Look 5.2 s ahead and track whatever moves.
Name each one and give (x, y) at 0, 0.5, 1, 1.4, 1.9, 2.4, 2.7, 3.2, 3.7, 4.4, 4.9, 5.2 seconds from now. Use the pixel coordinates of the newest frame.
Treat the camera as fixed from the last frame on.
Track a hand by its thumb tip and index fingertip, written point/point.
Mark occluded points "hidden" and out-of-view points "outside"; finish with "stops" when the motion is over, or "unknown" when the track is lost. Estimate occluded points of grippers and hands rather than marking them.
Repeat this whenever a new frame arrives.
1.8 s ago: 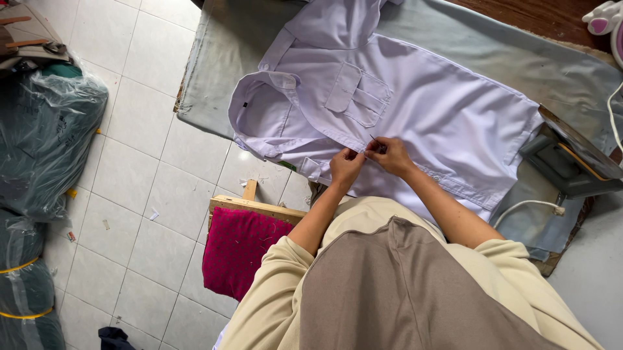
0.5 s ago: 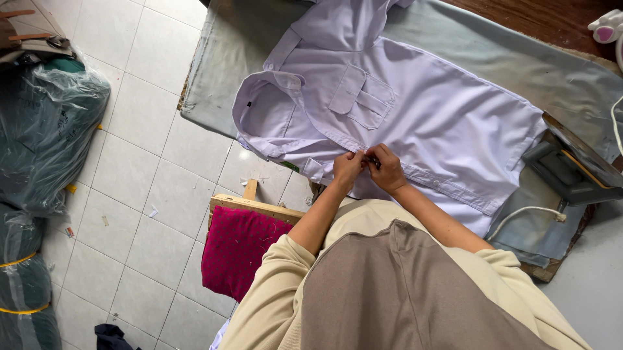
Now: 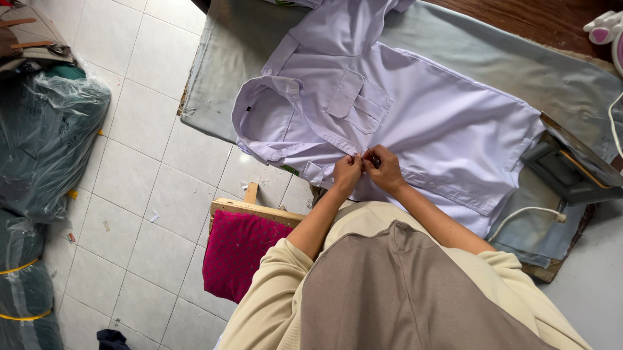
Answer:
small black thread snips: (375, 160) (379, 153) (381, 156) (382, 154) (380, 148) (369, 152) (338, 143) (349, 127) (349, 124) (333, 142) (338, 143) (345, 133)
left hand: (358, 155)/(362, 164) (359, 154)/(360, 164) (359, 156)/(358, 161) (361, 157)/(358, 160) (363, 156)/(355, 157) (342, 156)/(335, 150) (323, 149)/(323, 142) (333, 137)/(332, 136) (333, 131)/(332, 135) (328, 147)/(326, 145) stops
right hand: (365, 161)/(365, 159) (364, 164)/(365, 157) (367, 161)/(367, 156) (363, 159)/(368, 156) (367, 153)/(369, 156) (362, 155)/(368, 155) (332, 151)/(336, 139) (335, 135)/(338, 134) (340, 130)/(342, 133) (336, 148)/(335, 140) (329, 143)/(332, 141) (330, 143)/(331, 141)

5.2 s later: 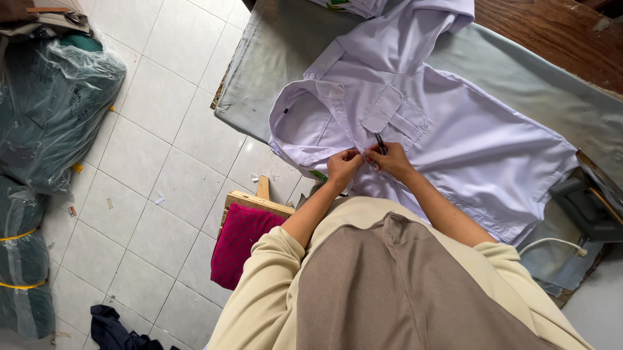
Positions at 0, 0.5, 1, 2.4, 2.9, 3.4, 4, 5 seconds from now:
pale lavender button-up shirt: (432, 141) (430, 142) (431, 144) (424, 138) (418, 139) stops
small black thread snips: (382, 145) (365, 158) (368, 161) (372, 136) (349, 120) (342, 126) (332, 139) (332, 138)
left hand: (364, 156)/(361, 152) (356, 152)/(355, 156) (355, 151)/(355, 159) (336, 154)/(332, 146) (320, 144)/(325, 138) (323, 137)/(325, 131) (324, 142)/(324, 145) (323, 140)/(323, 141)
right hand: (365, 154)/(366, 151) (359, 157)/(362, 154) (359, 158)/(360, 156) (351, 139)/(359, 138) (339, 124)/(342, 125) (333, 129)/(338, 129) (328, 140)/(331, 138) (330, 142)/(332, 140)

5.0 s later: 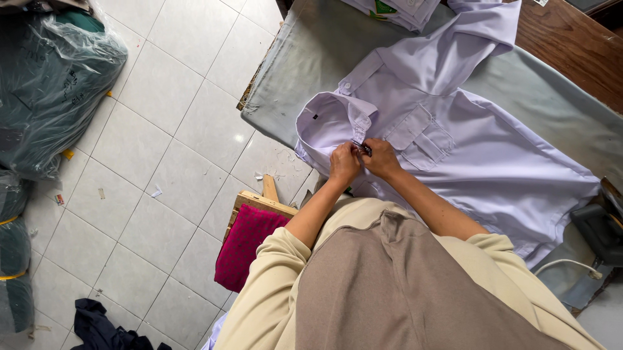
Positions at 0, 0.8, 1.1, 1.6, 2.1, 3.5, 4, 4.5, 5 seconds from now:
pale lavender button-up shirt: (453, 157) (453, 156) (453, 158) (454, 158) (454, 155) (442, 151) (441, 154) stops
small black thread snips: (364, 149) (372, 145) (376, 141) (365, 155) (374, 141) (349, 138) (354, 133) (357, 132) (363, 130)
left hand: (355, 150)/(355, 151) (357, 150)/(355, 148) (356, 150)/(354, 148) (350, 146)/(349, 145) (353, 148)/(351, 143) (331, 137)/(330, 138) (333, 135)/(332, 137) (332, 137)/(331, 138) (344, 137)/(343, 137)
right hand: (362, 152)/(364, 150) (363, 150)/(365, 152) (360, 152)/(364, 151) (355, 152)/(355, 151) (358, 147)/(360, 145) (340, 137)/(347, 142) (339, 135)/(343, 139) (339, 135)/(343, 139) (346, 131)/(349, 135)

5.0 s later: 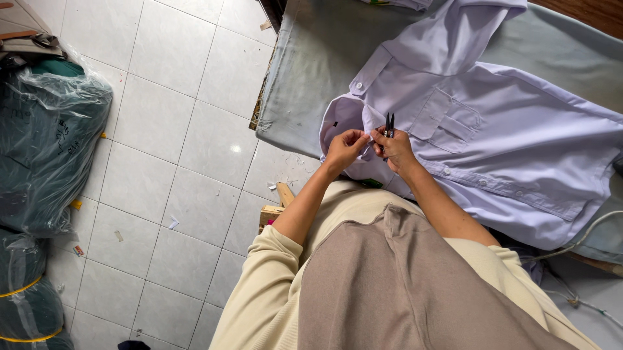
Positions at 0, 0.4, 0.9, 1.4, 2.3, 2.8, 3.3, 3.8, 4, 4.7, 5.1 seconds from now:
small black thread snips: (389, 126) (385, 129) (388, 130) (377, 138) (372, 136) (373, 135) (384, 133) (381, 132) stops
left hand: (370, 137)/(368, 138) (370, 138)/(369, 139) (363, 153)/(360, 151) (358, 145)/(356, 145) (361, 140)/(357, 144) (357, 142)/(354, 144) (354, 141)/(354, 141) (356, 140)/(356, 140) (356, 139)/(356, 137) (358, 135)/(358, 137) (362, 134)/(361, 134)
right hand: (371, 131)/(375, 134) (372, 134)/(375, 138) (377, 132)/(385, 133) (365, 143)/(372, 142) (364, 141)/(369, 146) (364, 139)/(368, 142) (366, 141)/(365, 139) (361, 140)/(365, 141) (362, 139)/(367, 140) (366, 137)/(370, 138) (368, 136)/(374, 139)

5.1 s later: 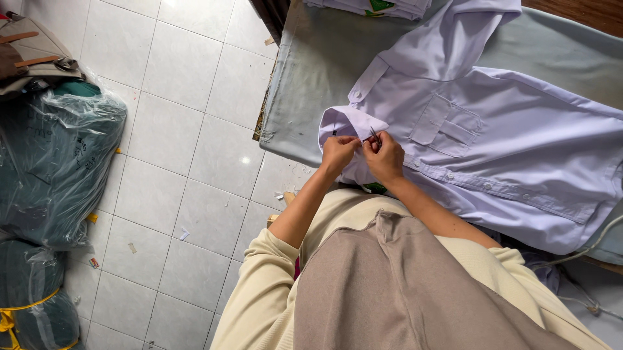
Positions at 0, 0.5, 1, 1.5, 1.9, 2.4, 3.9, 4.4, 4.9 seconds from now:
small black thread snips: (375, 140) (370, 145) (369, 146) (373, 148) (387, 144) (375, 144) (371, 144) (380, 138) (371, 142)
left hand: (361, 142)/(359, 142) (363, 139)/(364, 143) (359, 142)/(356, 150) (355, 142)/(355, 152) (355, 145)/(354, 153) (362, 150)/(356, 157) (361, 152)/(356, 154) (361, 151)/(362, 150) (359, 152)/(356, 156)

